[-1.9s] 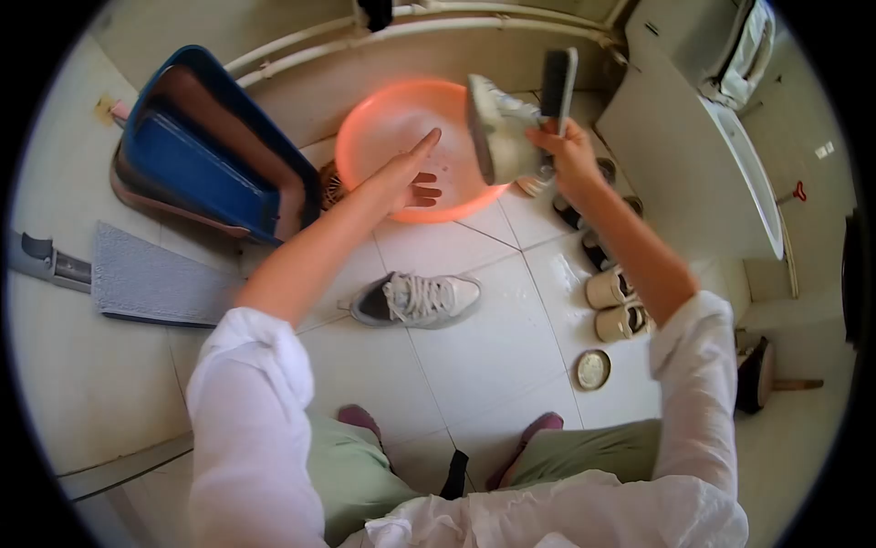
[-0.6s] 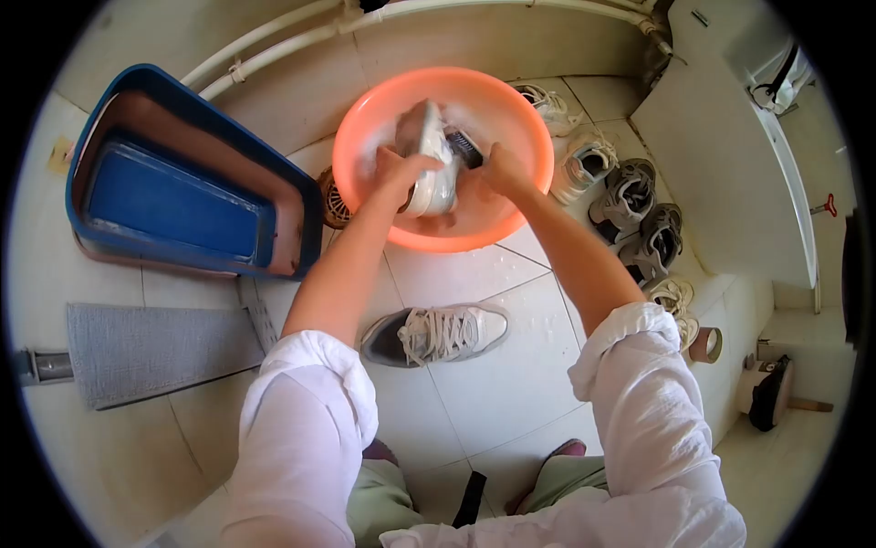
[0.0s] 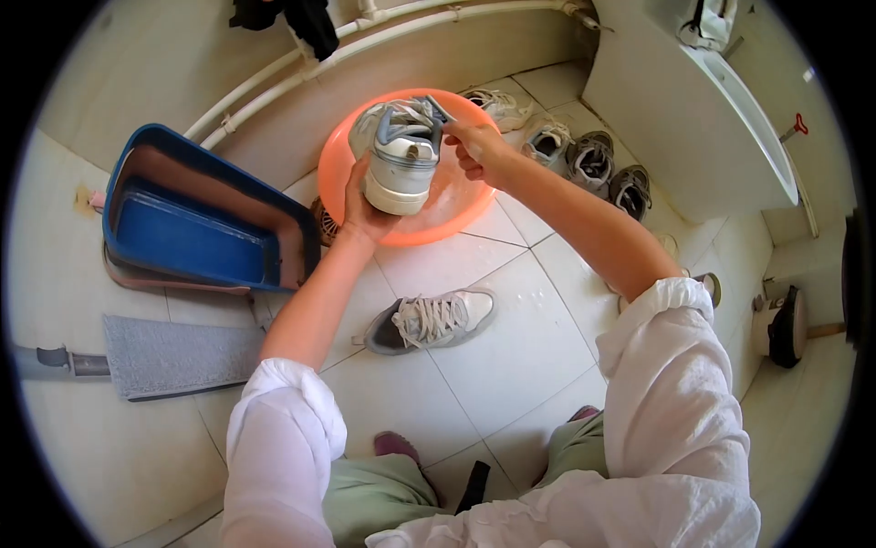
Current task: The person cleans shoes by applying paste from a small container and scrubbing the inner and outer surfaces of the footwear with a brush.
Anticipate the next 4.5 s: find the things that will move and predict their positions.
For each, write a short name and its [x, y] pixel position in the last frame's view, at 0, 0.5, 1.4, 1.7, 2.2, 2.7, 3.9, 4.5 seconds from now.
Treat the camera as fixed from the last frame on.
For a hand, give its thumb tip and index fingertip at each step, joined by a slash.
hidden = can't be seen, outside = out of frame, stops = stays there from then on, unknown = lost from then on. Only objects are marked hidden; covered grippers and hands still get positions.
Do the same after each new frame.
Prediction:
white and grey sneaker: [397, 151] [529, 219] [563, 284] [551, 276] [559, 283] stops
grey shoe brush: [441, 114] [561, 161] [599, 259] [603, 262] [571, 265] [564, 265] [568, 240] [565, 246]
small round paste tin: [708, 289] [708, 289] [708, 289] [708, 289] [708, 289] [708, 289] [629, 313] [617, 313]
left hand: [368, 151]/[400, 143] [529, 241]/[542, 232] [582, 296]/[579, 288] [582, 292]/[582, 276] [573, 283]/[567, 280] [574, 288]/[562, 277] [569, 282]/[558, 262] [572, 285]/[560, 267]
right hand: [442, 127]/[452, 143] [570, 207]/[560, 203] [608, 286]/[611, 291] [610, 297]/[608, 298] [585, 307]/[591, 295] [686, 296]/[695, 285] [629, 346]/[639, 342] [626, 347]/[632, 340]

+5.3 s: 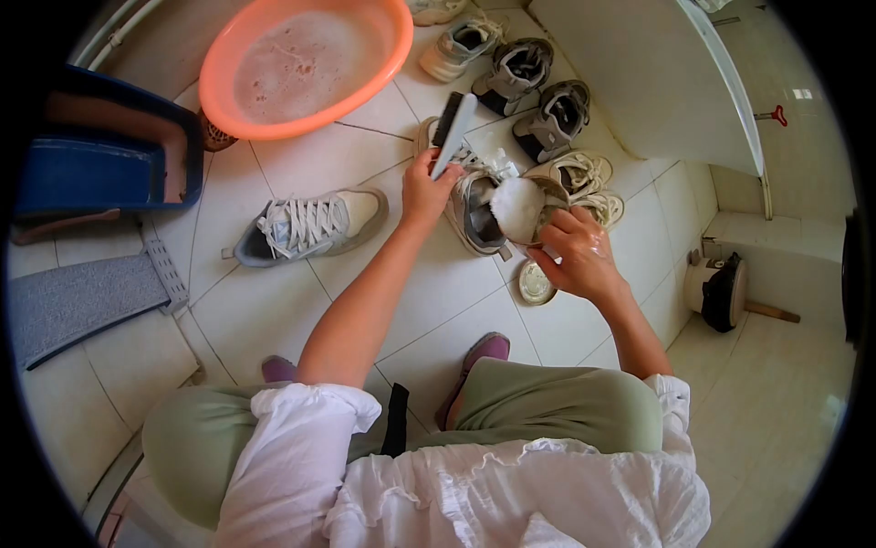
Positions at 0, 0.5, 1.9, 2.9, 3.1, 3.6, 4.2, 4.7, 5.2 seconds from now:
white and grey sneaker: [465, 192] [465, 192] [465, 192] [455, 174] [434, 182] [443, 174] [442, 185] [442, 183] [440, 177]
grey shoe brush: [452, 134] [413, 121] [559, 203] [538, 171] [490, 175] [450, 170] [462, 178] [488, 139] [419, 183]
small round paste tin: [527, 210] [519, 176] [644, 258] stops
left hand: [463, 173]/[452, 161] [418, 153]/[413, 147] [547, 237]/[543, 218] [464, 189]/[461, 188] [437, 187]/[435, 183] [423, 174]/[440, 160] [402, 171]/[438, 165] [403, 173]/[436, 160] [383, 181]/[425, 168]
right hand: [538, 252]/[551, 247] [524, 215]/[539, 209] [646, 266]/[653, 266] [556, 198]/[551, 176] [505, 202]/[506, 176] [466, 194]/[459, 171] [490, 201]/[474, 181] [502, 163]/[493, 140] [444, 208]/[422, 187]

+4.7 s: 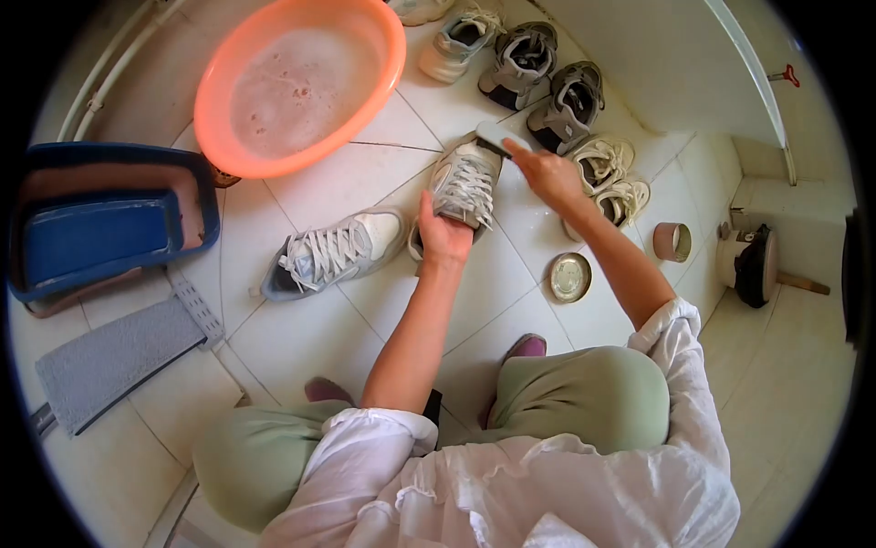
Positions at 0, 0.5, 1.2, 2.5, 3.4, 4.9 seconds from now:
white and grey sneaker: [461, 192] [456, 189] [472, 194] [488, 197] stops
grey shoe brush: [502, 141] [437, 202] [465, 215] [480, 215] [519, 167] [486, 158]
left hand: [420, 190]/[452, 170] [400, 202]/[441, 181] [421, 195]/[461, 182] [432, 204]/[463, 185] [434, 194]/[463, 182] [449, 187]/[472, 179]
right hand: [520, 165]/[507, 142] [465, 225]/[441, 205] [495, 245]/[472, 224] [497, 240]/[484, 215] [532, 186]/[524, 160] [497, 182]/[490, 157]

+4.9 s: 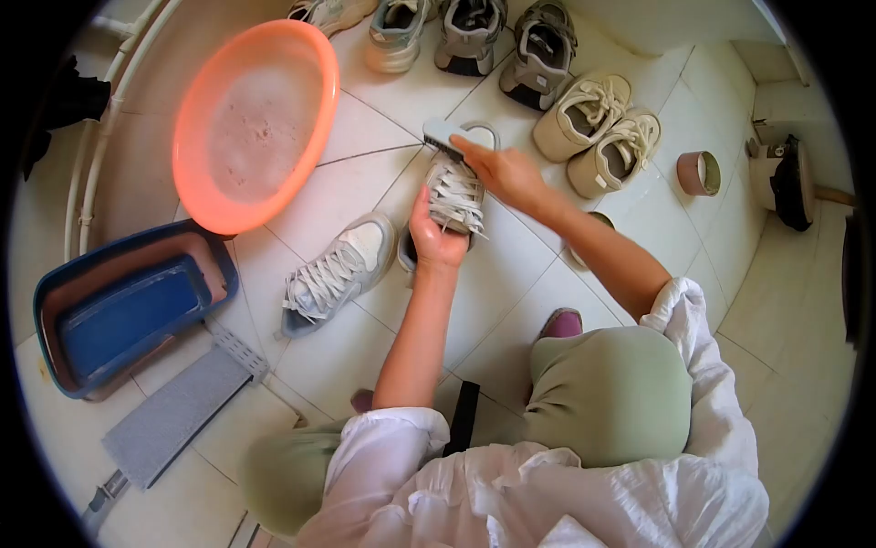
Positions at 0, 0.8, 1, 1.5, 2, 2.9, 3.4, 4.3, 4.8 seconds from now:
white and grey sneaker: [454, 192] [451, 203] [448, 208] [453, 209] [459, 198] [447, 187] [443, 188] [438, 190] [432, 201]
grey shoe brush: [452, 141] [453, 141] [462, 147] [478, 155] [483, 250] [472, 204] [445, 171] [441, 189] [380, 122]
left hand: [421, 184]/[446, 166] [449, 204]/[456, 187] [440, 207]/[448, 187] [415, 200]/[441, 177] [434, 202]/[458, 189] [412, 196]/[439, 173] [403, 209]/[436, 181] [401, 212]/[436, 185] [428, 213]/[435, 196]
right hand: [471, 163]/[456, 138] [468, 156]/[460, 147] [486, 160]/[467, 142] [502, 180]/[485, 154] [506, 273]/[491, 247] [500, 222]/[485, 194] [468, 196]/[451, 170] [474, 212]/[455, 187] [415, 134]/[390, 109]

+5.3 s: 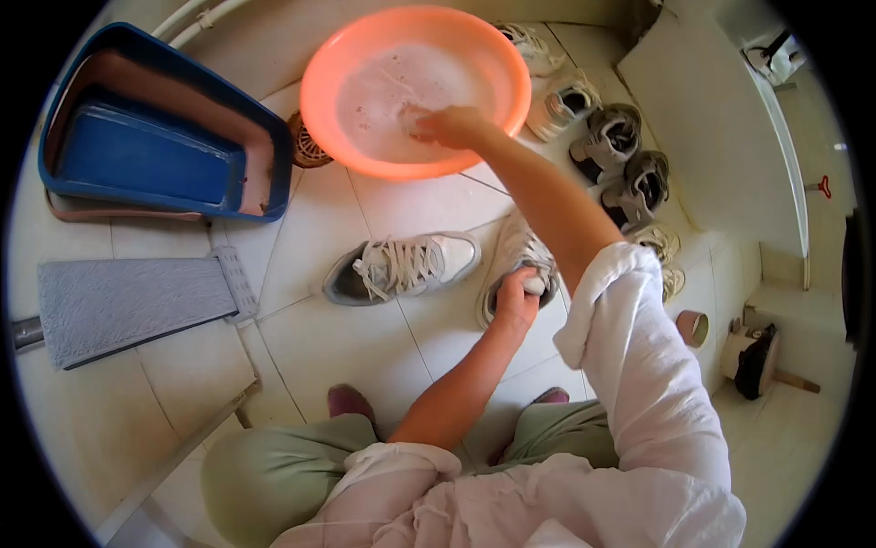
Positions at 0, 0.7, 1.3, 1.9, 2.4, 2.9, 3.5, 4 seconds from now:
white and grey sneaker: [521, 263] [531, 242] [537, 251] [542, 279] [545, 283] [544, 301] [544, 289] [550, 278]
grey shoe brush: [418, 123] [545, 277] [558, 227] [592, 209] [581, 226] [558, 273] [605, 243] [554, 284]
left hand: [530, 267]/[533, 257] [489, 241]/[531, 229] [517, 245]/[544, 235] [555, 296]/[559, 292] [550, 284]/[555, 280] [561, 303]/[560, 304] [546, 276]/[554, 276] [512, 262]/[544, 253]
right hand: [426, 129]/[414, 121] [564, 303]/[556, 284] [571, 249]/[565, 231] [601, 231]/[596, 215] [590, 244]/[576, 227] [584, 288]/[565, 269] [613, 262]/[609, 244] [567, 314]/[555, 292]

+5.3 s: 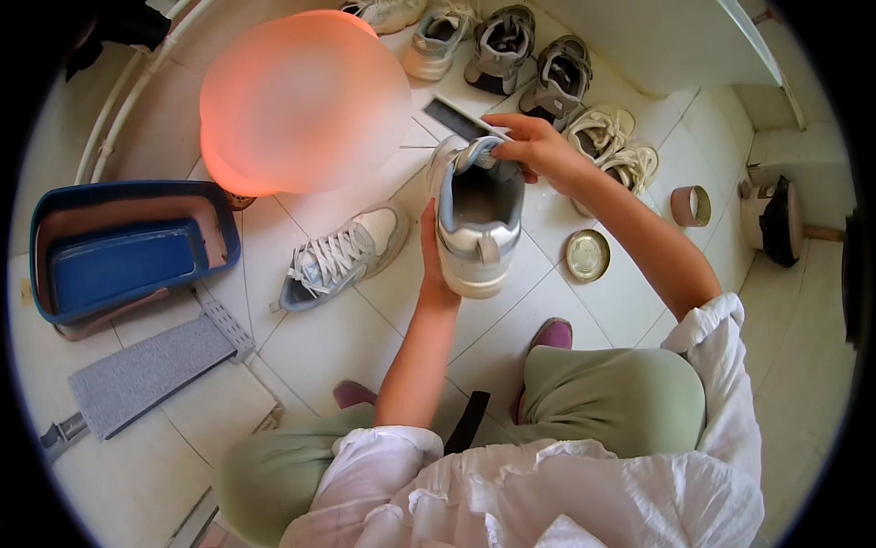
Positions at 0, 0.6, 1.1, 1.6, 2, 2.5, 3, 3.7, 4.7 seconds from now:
white and grey sneaker: [475, 208] [468, 215] [442, 197] [445, 201] [457, 205] [452, 207] [452, 204] [445, 198] [474, 167]
grey shoe brush: [463, 122] hidden hidden hidden hidden hidden hidden hidden [506, 172]
left hand: [429, 202]/[468, 182] [436, 198]/[457, 185] [410, 186]/[432, 176] [411, 190]/[431, 181] [428, 198]/[446, 186] [426, 197]/[443, 188] [429, 200]/[437, 191] [421, 195]/[437, 183] [478, 155]/[476, 146]
right hand: [504, 161]/[482, 130] [488, 199]/[484, 196] [426, 202]/[420, 201] [440, 200]/[432, 196] [473, 209]/[460, 204] [457, 214]/[444, 197] [461, 211]/[445, 208] [440, 206]/[430, 201] [521, 198]/[504, 181]

